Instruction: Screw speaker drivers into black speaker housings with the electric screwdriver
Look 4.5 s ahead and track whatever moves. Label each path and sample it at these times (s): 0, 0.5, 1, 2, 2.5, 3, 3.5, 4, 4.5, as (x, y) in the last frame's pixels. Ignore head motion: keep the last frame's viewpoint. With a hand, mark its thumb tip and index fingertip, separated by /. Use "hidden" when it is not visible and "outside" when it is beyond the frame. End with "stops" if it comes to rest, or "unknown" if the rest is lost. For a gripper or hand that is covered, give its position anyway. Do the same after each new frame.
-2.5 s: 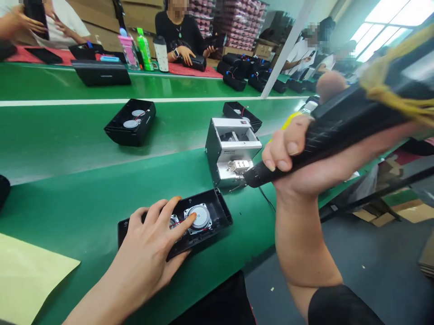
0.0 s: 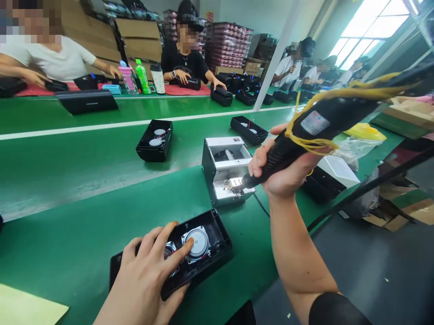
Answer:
black electric screwdriver with yellow cord: (302, 135) (306, 161) (232, 269) (185, 279) (260, 210) (310, 163) (287, 145) (321, 172) hidden
black speaker housing: (173, 255) (174, 259) (171, 259) (169, 260) (170, 261) (171, 258) (171, 260) (174, 261) (168, 266)
left hand: (173, 272)/(193, 243) (179, 280)/(192, 242) (179, 282)/(191, 247) (181, 282)/(189, 249) (181, 283)/(190, 249) (178, 279)/(191, 246) (174, 275)/(191, 247) (172, 287)/(185, 246) (164, 293)/(173, 261)
right hand: (333, 140)/(271, 131) (391, 164)/(282, 130) (247, 288)/(232, 228) (202, 286)/(166, 259) unknown

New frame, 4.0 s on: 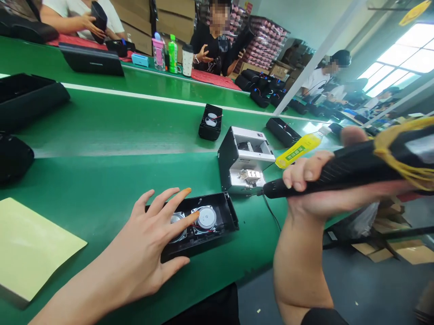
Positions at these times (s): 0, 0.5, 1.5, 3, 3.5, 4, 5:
black electric screwdriver with yellow cord: (366, 162) (263, 223) (220, 214) hidden (367, 160) (342, 139) (285, 209)
black speaker housing: (190, 225) (182, 228) (178, 227) (187, 216) (187, 216) (187, 216) (174, 227)
black speaker housing: (27, 99) (27, 99) (27, 99) (48, 88) (134, 134) (163, 162) (160, 162)
left hand: (181, 248)/(198, 216) (173, 251)/(184, 227) (176, 253)/(185, 226) (92, 117)/(85, 104) (115, 153)/(119, 151) (141, 185)/(149, 177) (151, 256)/(163, 227)
right hand: outside/(342, 135) (274, 231)/(257, 180) (265, 239)/(203, 197) unknown

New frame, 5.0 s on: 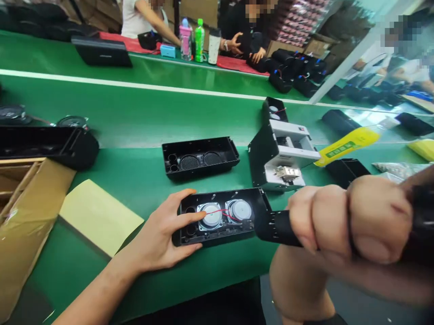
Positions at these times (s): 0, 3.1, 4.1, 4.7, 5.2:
black electric screwdriver with yellow cord: (410, 221) hidden hidden hidden (305, 187)
black speaker housing: (221, 217) (180, 112) (198, 114) stops
round speaker driver with wire: (12, 115) (12, 115) (13, 48) outside (55, 254)
round speaker driver with wire: (71, 124) (71, 124) (71, 124) (121, 118) (192, 106)
left hand: (196, 238)/(206, 215) (172, 113)/(165, 108) (80, 85)/(72, 79) outside/(39, 195) (80, 224)/(103, 209)

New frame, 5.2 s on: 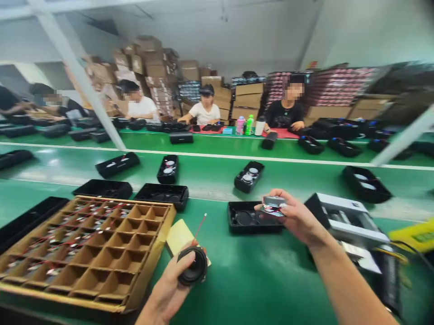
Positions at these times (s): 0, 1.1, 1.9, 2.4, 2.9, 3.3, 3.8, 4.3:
black speaker housing: (254, 218) (254, 218) (254, 218) (250, 265) stops
round speaker driver with wire: (192, 265) (243, 304) (242, 252) (242, 259) stops
round speaker driver with wire: (273, 206) (289, 255) (273, 256) (268, 262) stops
left hand: (198, 251)/(200, 244) (248, 310)/(253, 301) (241, 258)/(245, 241) (240, 264)/(246, 252) (237, 261)/(242, 254) (242, 263)/(245, 251) stops
right hand: (279, 206)/(270, 198) (302, 253)/(284, 234) (276, 267)/(273, 246) (270, 273)/(262, 253) (271, 273)/(263, 252) (270, 268)/(264, 254) stops

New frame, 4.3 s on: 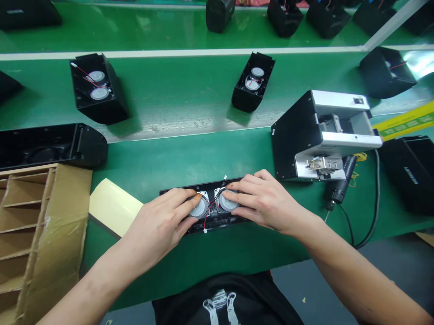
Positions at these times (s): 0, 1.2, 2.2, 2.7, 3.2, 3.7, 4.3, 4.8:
black electric screwdriver with yellow cord: (341, 181) (341, 181) (433, 184) hidden outside hidden outside (393, 151)
black speaker housing: (209, 206) (210, 207) (212, 206) (209, 205) (227, 208) stops
round speaker driver with wire: (199, 205) (199, 205) (226, 208) (241, 210) stops
round speaker driver with wire: (227, 200) (229, 199) (234, 200) (258, 210) stops
left hand: (194, 214)/(201, 199) (192, 214)/(200, 199) (230, 203)/(231, 191) (219, 219)/(235, 192) (234, 217)/(253, 200) (236, 220)/(251, 200) (241, 223)/(250, 200) (242, 224)/(248, 200)
right hand: (230, 209)/(225, 197) (239, 212)/(227, 197) outside/(377, 158) unknown

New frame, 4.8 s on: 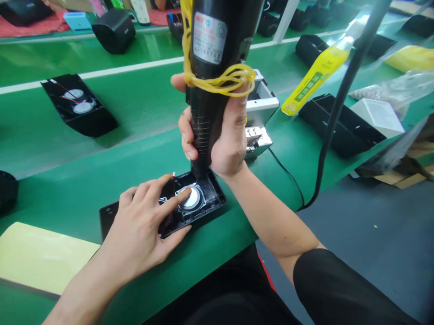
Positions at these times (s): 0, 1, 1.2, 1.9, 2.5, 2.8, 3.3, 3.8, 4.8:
black electric screwdriver with yellow cord: (210, 86) (169, 98) (171, 97) hidden hidden hidden hidden hidden hidden
black speaker housing: (164, 208) (162, 210) (161, 209) (172, 210) (177, 208) (180, 204) (182, 207) stops
left hand: (185, 220)/(188, 193) (182, 219)/(189, 192) (182, 218)/(189, 192) (190, 218)/(200, 195) (190, 205)/(171, 178) (199, 205)/(177, 184) (202, 208)/(178, 192) stops
right hand: (255, 48)/(195, 115) (196, 100)/(177, 154) (198, 107)/(174, 152) unknown

